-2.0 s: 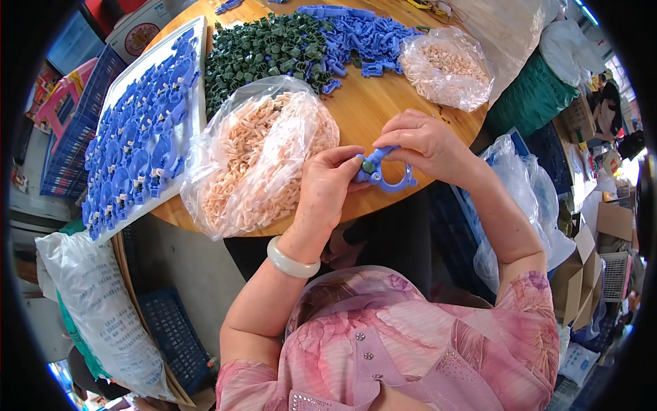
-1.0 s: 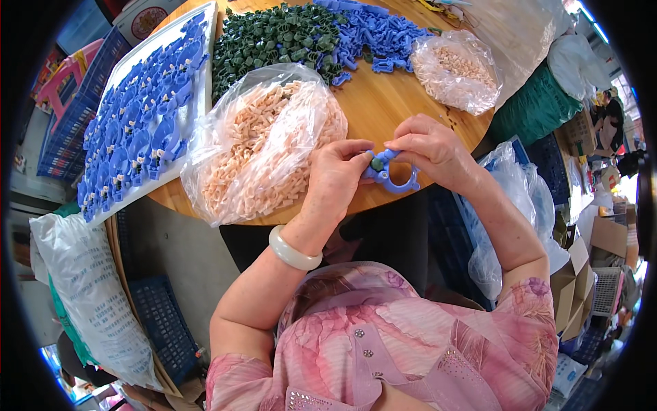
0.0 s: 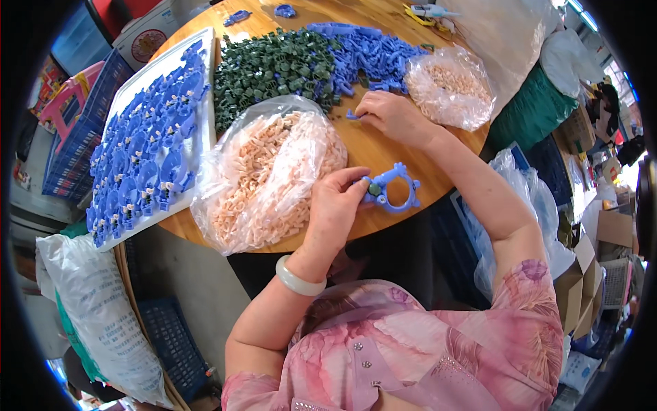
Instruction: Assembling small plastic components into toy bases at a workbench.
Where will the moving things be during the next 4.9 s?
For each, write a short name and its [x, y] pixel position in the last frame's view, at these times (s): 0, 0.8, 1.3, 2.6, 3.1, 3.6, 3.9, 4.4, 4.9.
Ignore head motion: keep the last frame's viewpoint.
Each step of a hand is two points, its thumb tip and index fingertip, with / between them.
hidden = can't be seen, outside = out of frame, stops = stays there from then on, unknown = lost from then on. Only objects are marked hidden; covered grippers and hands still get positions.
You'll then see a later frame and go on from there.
blue ring-shaped toy base: [392, 189] [391, 191] [384, 187] [388, 183] [387, 183] [386, 182] [390, 181] [393, 170] [356, 127]
small blue plastic limb piece: [352, 114] [398, 140] [390, 196] [383, 200] [385, 201] [384, 200] hidden hidden hidden
left hand: [365, 180]/[369, 172] [363, 181]/[369, 173] [365, 177]/[369, 172] [368, 177]/[369, 170] [367, 177]/[368, 170] [365, 176]/[367, 168] [364, 177]/[368, 164] [368, 179]/[373, 160] [331, 152]/[328, 116]
right hand: [363, 119]/[361, 114] [403, 148]/[400, 140] [401, 203]/[396, 192] [395, 206]/[393, 195] [397, 207]/[396, 196] [395, 206]/[393, 193] [417, 183]/[421, 159] [416, 180]/[424, 161] [414, 165]/[414, 136]

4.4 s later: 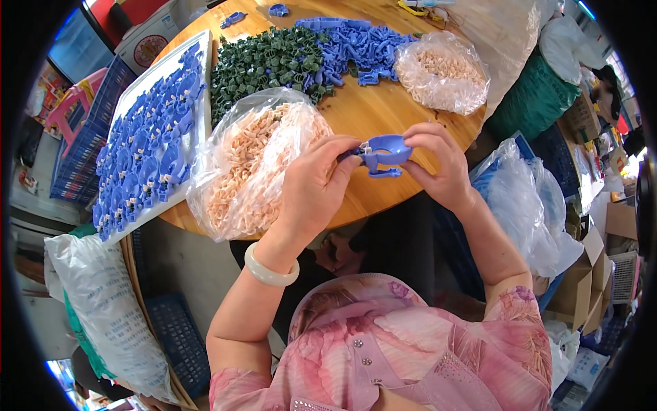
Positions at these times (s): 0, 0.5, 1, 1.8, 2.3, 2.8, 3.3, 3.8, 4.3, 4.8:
blue ring-shaped toy base: [382, 154] [338, 111] [143, 60] [177, 64] [174, 64] hidden hidden hidden hidden hidden
blue ring-shaped toy base: [314, 23] [314, 23] [314, 23] [314, 23] [314, 23] [314, 23] [323, 26] [375, 77] [383, 157] [361, 151]
left hand: [353, 162]/[357, 142] [311, 135]/[305, 101] [141, 71]/[131, 67] [169, 69]/[168, 69] [159, 55]/[159, 58] [335, 60]/[334, 58] [305, 33]/[307, 31] [348, 82]/[350, 70] [362, 158]/[371, 150] [345, 162]/[365, 152]
right hand: [405, 162]/[410, 141] [403, 148]/[400, 117] [390, 163]/[386, 149] [395, 162]/[391, 156] [396, 165]/[394, 158] [389, 159]/[388, 153] [388, 160]/[387, 155] [402, 128]/[399, 115] [377, 138]/[372, 132] [354, 74]/[356, 71]

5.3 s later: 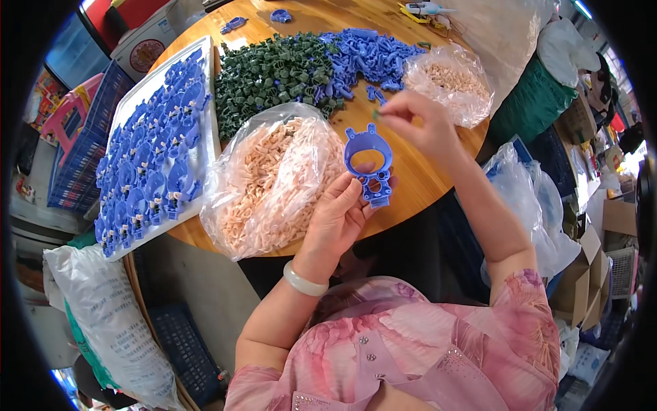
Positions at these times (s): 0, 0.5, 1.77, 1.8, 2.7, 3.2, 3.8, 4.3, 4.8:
blue ring-shaped toy base: [370, 164] [368, 167] [368, 171] [368, 171] [368, 173] [366, 174] [370, 175] [363, 177] [368, 199]
small dark green plastic insert: [376, 115] [373, 190] [375, 194] [375, 195] [374, 196] [369, 200] [369, 202] [376, 194] [380, 188]
left hand: [357, 178]/[374, 163] [357, 187]/[367, 166] [361, 191]/[366, 167] [361, 191]/[366, 167] [363, 196]/[362, 169] [357, 194]/[359, 167] [358, 192]/[364, 167] [360, 187]/[368, 166] [362, 179]/[376, 166]
right hand: [384, 125]/[384, 117] [387, 201]/[385, 191] [390, 203]/[385, 192] [390, 203]/[385, 192] [393, 217]/[385, 201] [388, 214]/[381, 199] [381, 220]/[379, 202] [374, 184]/[369, 170] [277, 175]/[274, 173]

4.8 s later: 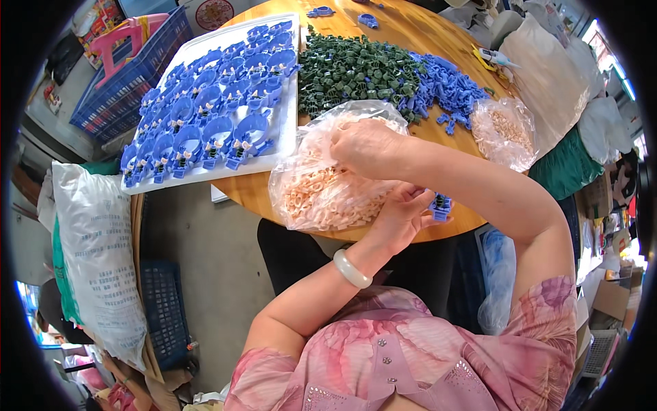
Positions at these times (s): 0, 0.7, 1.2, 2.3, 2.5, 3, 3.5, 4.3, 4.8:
blue ring-shaped toy base: [440, 204] [434, 181] [433, 184] [429, 190] [430, 192] [429, 194] [431, 186] stops
small dark green plastic insert: [440, 201] [434, 202] [437, 212] hidden hidden hidden hidden [431, 212] [432, 211]
small peach plastic piece: hidden [440, 186] [437, 199] [435, 209] [437, 210] [433, 211] [432, 206] [432, 200] [424, 204]
left hand: [429, 188]/[441, 182] [424, 193]/[433, 177] [430, 205]/[430, 176] [434, 222]/[425, 177] [435, 222]/[424, 176] [435, 225]/[424, 178] [421, 199]/[431, 178] [424, 201]/[430, 178] [420, 197]/[426, 177]
right hand: [349, 161]/[345, 159] [449, 188]/[447, 182] [446, 204]/[444, 198] [442, 215]/[444, 208] [444, 216]/[446, 209] [441, 215]/[446, 212] [442, 213]/[445, 207] [439, 204]/[442, 202] [500, 127]/[500, 124]

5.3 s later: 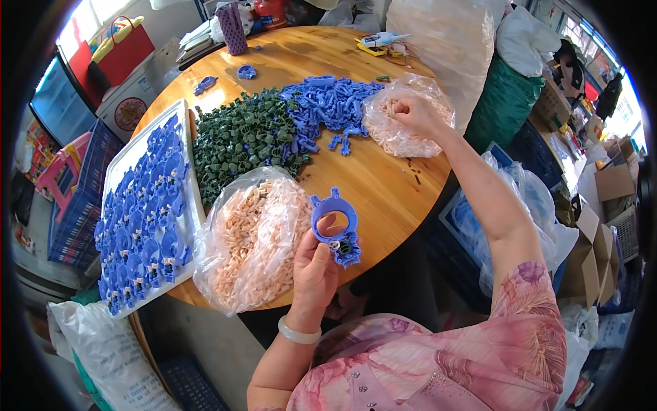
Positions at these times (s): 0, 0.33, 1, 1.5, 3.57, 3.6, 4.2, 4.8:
blue ring-shaped toy base: [336, 226] [335, 226] [333, 228] [334, 226] [340, 233] [342, 233] [362, 231] [371, 230]
small peach plastic piece: hidden [375, 159] [366, 190] [373, 200] [356, 242] [357, 243] [372, 245] hidden
left hand: [324, 244]/[329, 218] [323, 243]/[329, 217] [319, 244]/[327, 218] [320, 241]/[329, 216] [338, 255]/[332, 217] [337, 254]/[335, 217] [371, 284]/[366, 252] [361, 264]/[372, 241]
right hand: [397, 116]/[399, 115] [385, 159]/[390, 157] [377, 191]/[372, 188] [382, 202]/[378, 198] [363, 226]/[366, 216] [361, 221]/[363, 210] [365, 204]/[365, 200] [370, 212]/[368, 208]

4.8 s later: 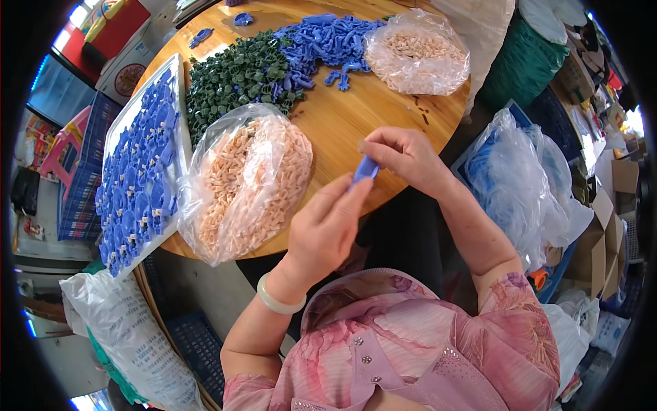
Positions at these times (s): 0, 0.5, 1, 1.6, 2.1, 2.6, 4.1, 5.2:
small blue plastic limb piece: [344, 82] [344, 82] [344, 82] [345, 81] [362, 130] [347, 159] [344, 163] [349, 161]
left hand: [354, 209]/[366, 181] [329, 179]/[330, 159] [328, 173]/[335, 158] [326, 171]/[333, 159] [325, 169]/[333, 158] [324, 168]/[334, 159] stops
right hand: [366, 150]/[366, 146] [361, 164]/[367, 161] [359, 160]/[370, 157] [343, 86]/[349, 74] [369, 120]/[362, 126] [353, 143]/[350, 151] [362, 163]/[347, 154] [331, 82]/[336, 71]

